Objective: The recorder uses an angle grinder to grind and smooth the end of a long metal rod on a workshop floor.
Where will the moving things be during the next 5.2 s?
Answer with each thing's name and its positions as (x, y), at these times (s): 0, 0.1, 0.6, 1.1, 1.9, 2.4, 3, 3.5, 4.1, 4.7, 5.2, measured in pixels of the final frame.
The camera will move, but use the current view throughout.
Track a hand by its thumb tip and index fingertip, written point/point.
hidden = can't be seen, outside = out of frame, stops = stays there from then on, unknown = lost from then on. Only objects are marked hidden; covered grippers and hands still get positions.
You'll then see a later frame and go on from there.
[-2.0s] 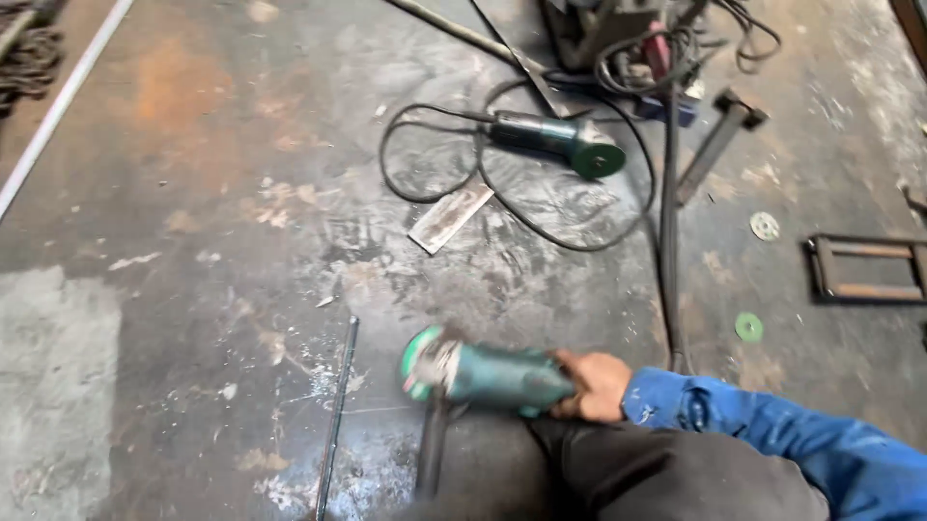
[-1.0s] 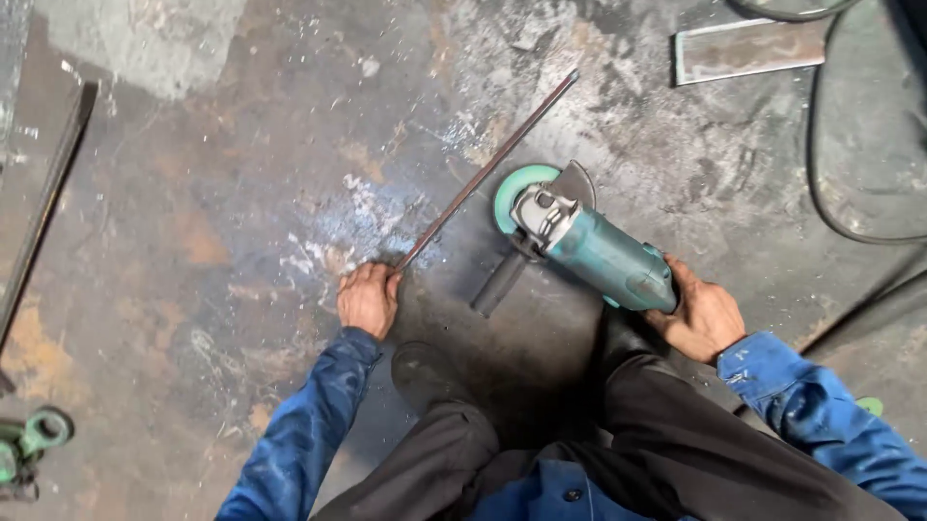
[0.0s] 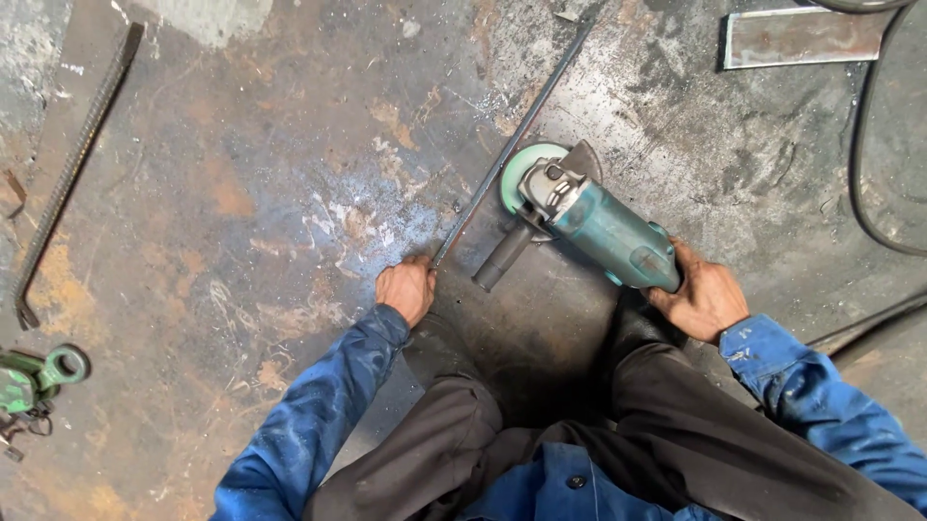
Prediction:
teal angle grinder with side handle: (591, 221) (584, 223) (564, 213) (621, 121) (635, 96) (633, 104) (643, 97) (569, 215) (601, 163) (633, 99) (612, 125)
long thin metal rod: (514, 140) (512, 146) (515, 140) (508, 158) (500, 172) (509, 158) (510, 165) (526, 138) (505, 168) (517, 142) (513, 144)
right hand: (653, 295)/(669, 233) (648, 294)/(660, 232) (633, 280)/(643, 217) (667, 209)/(682, 163) (682, 190)/(701, 149) (681, 198)/(697, 148) (688, 197)/(709, 148) (644, 270)/(653, 212) (673, 237)/(685, 188) (687, 187)/(707, 135) (681, 199)/(695, 147)

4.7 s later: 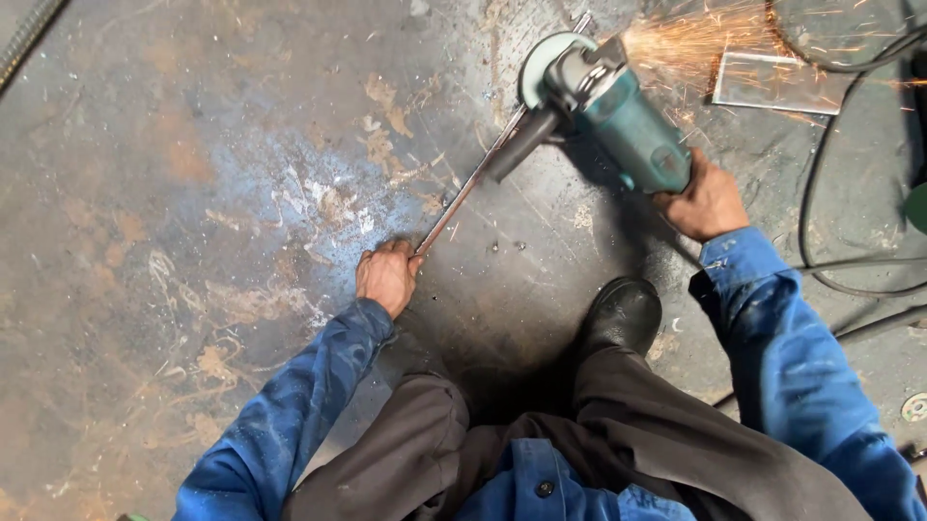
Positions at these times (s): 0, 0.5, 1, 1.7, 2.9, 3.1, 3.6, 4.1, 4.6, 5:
teal angle grinder with side handle: (617, 114) (596, 135) (609, 127) (562, 198) (619, 143) (662, 114) (557, 208) (633, 161) (582, 198) (562, 208)
long thin metal rod: (503, 139) (498, 140) (499, 135) (526, 117) (513, 145) (512, 156) (527, 135) (519, 156) (541, 121) (531, 129)
right hand: (656, 203)/(677, 158) (651, 213)/(667, 166) (650, 215)/(666, 180) (621, 274)/(638, 212) (658, 232)/(672, 194) (672, 215)/(691, 183) (615, 274)/(629, 223) (668, 250)/(695, 214) (630, 273)/(649, 229) (618, 277)/(638, 234)

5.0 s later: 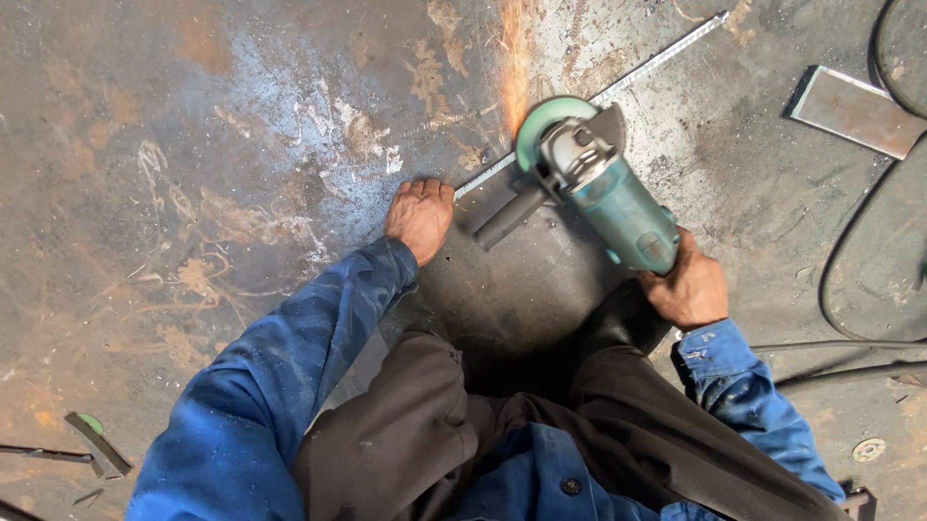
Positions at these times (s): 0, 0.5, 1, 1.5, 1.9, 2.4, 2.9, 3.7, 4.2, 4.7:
teal angle grinder with side handle: (605, 190) (666, 153) (645, 166) (617, 181) (590, 201) (673, 132) (596, 185) (636, 146) (610, 172) (600, 177)
long thin metal rod: (600, 98) (570, 119) (549, 130) (606, 88) (578, 103) (568, 105) (571, 98) (540, 126) (587, 81) (577, 88)
right hand: (647, 269)/(675, 231) (678, 254)/(713, 227) (664, 261)/(697, 224) (650, 267)/(679, 226) (638, 276)/(667, 230) (682, 237)/(712, 212) (644, 261)/(665, 214) (666, 237)/(697, 197) (655, 250)/(683, 209) (650, 255)/(676, 212)

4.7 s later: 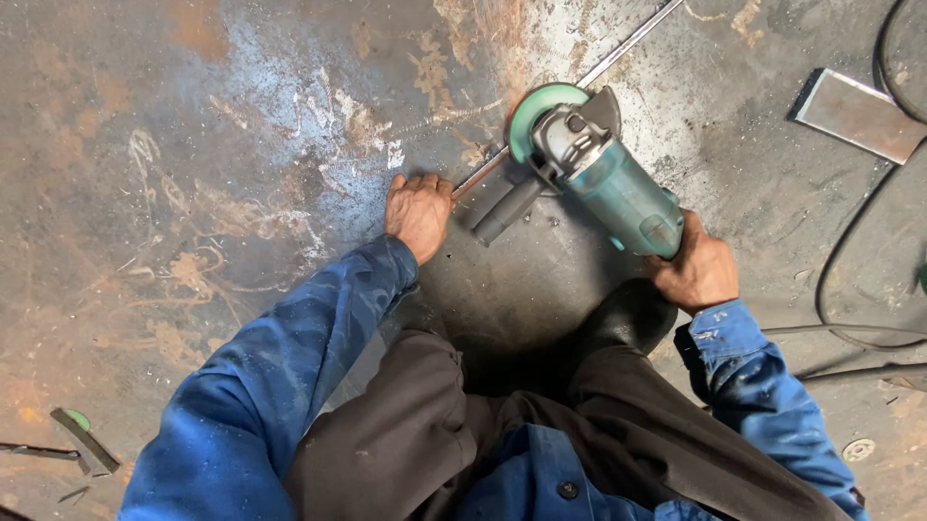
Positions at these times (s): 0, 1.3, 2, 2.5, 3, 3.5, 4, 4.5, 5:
teal angle grinder with side handle: (603, 175) (644, 144) (610, 174) (603, 178) (769, 44) (628, 169) (722, 97) (577, 194) (582, 189)
long thin metal rod: (582, 84) (544, 118) (588, 78) (584, 82) (566, 100) (594, 69) (580, 95) (563, 97) (562, 94)
left hand: (447, 204)/(443, 197) (452, 208)/(444, 199) (446, 207)/(443, 199) (443, 206)/(441, 201) (452, 207)/(443, 201) (454, 207)/(437, 199) (447, 214)/(428, 203) stops
right hand: (651, 255)/(678, 213) (674, 243)/(707, 201) (657, 255)/(688, 210) (653, 257)/(680, 213) (757, 168)/(793, 150) (676, 248)/(706, 211) (729, 201)/(765, 180) (637, 267)/(659, 221) (637, 266)/(664, 222)

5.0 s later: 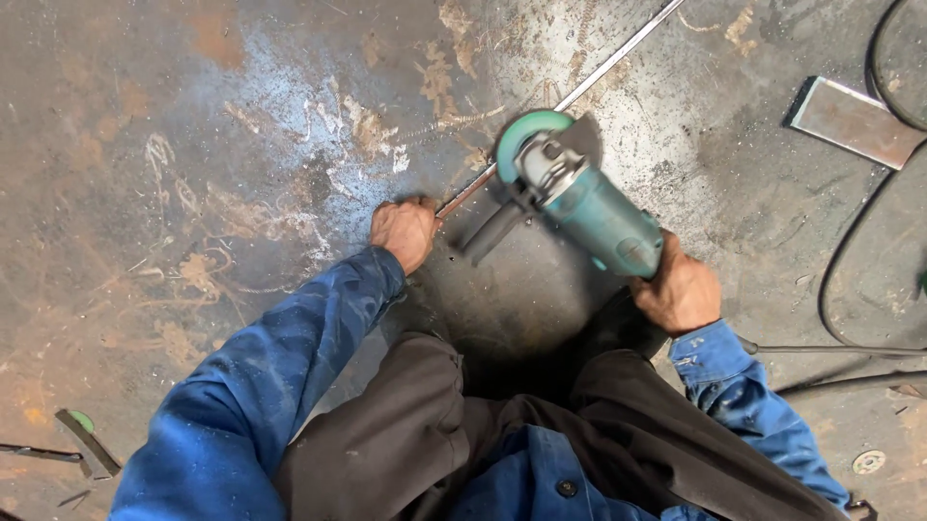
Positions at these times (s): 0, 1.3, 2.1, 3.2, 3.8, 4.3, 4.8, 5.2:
teal angle grinder with side handle: (582, 198) (686, 109) (671, 163) (631, 162) (703, 121) (747, 103) (742, 93) (727, 111)
long thin metal rod: (563, 104) (561, 102) (568, 105) (536, 133) (565, 106) (564, 103) (562, 103) (567, 109)
right hand: (637, 275)/(664, 232) (694, 221)/(722, 198) (685, 263)/(709, 240) (665, 263)/(683, 233) (694, 230)/(718, 204) (724, 215)/(743, 200) (726, 210)/(746, 194) (721, 220)/(744, 199)

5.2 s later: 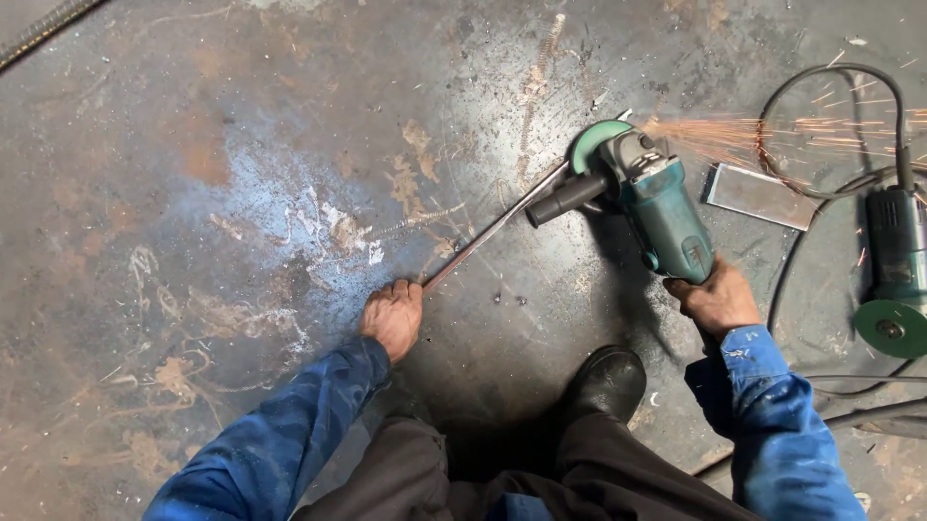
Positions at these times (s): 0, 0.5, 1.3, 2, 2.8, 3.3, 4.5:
teal angle grinder with side handle: (653, 194) (598, 242) (553, 272) (547, 277) (566, 263) (607, 232) (539, 305)
long thin metal rod: (523, 201) (508, 222) (537, 196) (533, 190) (537, 177) (510, 216) (514, 218)
left hand: (408, 311)/(411, 295) (412, 314)/(412, 301) (411, 315)/(412, 297) (419, 295)/(418, 285) (416, 268)/(413, 257) (419, 302)/(415, 289) (415, 322)/(401, 314)
right hand: (668, 283)/(683, 264) (640, 324)/(653, 288) (613, 342)/(627, 299) (611, 337)/(623, 294) (624, 331)/(630, 299) (651, 299)/(671, 273) (602, 366)/(612, 327)

